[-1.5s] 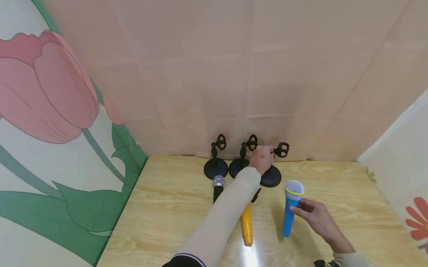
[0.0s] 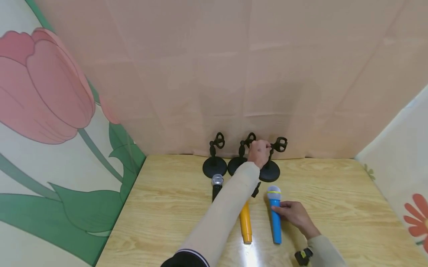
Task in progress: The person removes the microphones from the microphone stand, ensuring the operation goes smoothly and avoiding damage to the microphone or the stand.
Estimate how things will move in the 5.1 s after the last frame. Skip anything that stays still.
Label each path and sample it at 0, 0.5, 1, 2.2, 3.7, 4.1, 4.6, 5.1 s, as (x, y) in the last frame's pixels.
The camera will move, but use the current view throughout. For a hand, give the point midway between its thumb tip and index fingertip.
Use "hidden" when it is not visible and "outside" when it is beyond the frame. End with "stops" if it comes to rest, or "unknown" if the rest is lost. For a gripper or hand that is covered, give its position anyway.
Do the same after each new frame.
blue toy microphone: (276, 214) (273, 212) (272, 212) (273, 212) (293, 214) (291, 214) (284, 212) (277, 212)
left hand: (279, 147) (278, 148) (278, 149) (265, 168) (208, 175) (206, 177) (203, 182) unknown
right hand: (281, 206) (281, 206) (280, 205) (286, 200) (306, 204) (302, 206) (293, 204) (287, 203)

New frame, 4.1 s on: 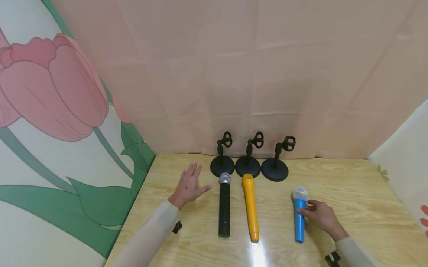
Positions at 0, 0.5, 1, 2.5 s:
blue toy microphone: (300, 214) (292, 212) (285, 211) (276, 211)
right hand: (311, 206) (301, 204) (295, 203) (286, 207)

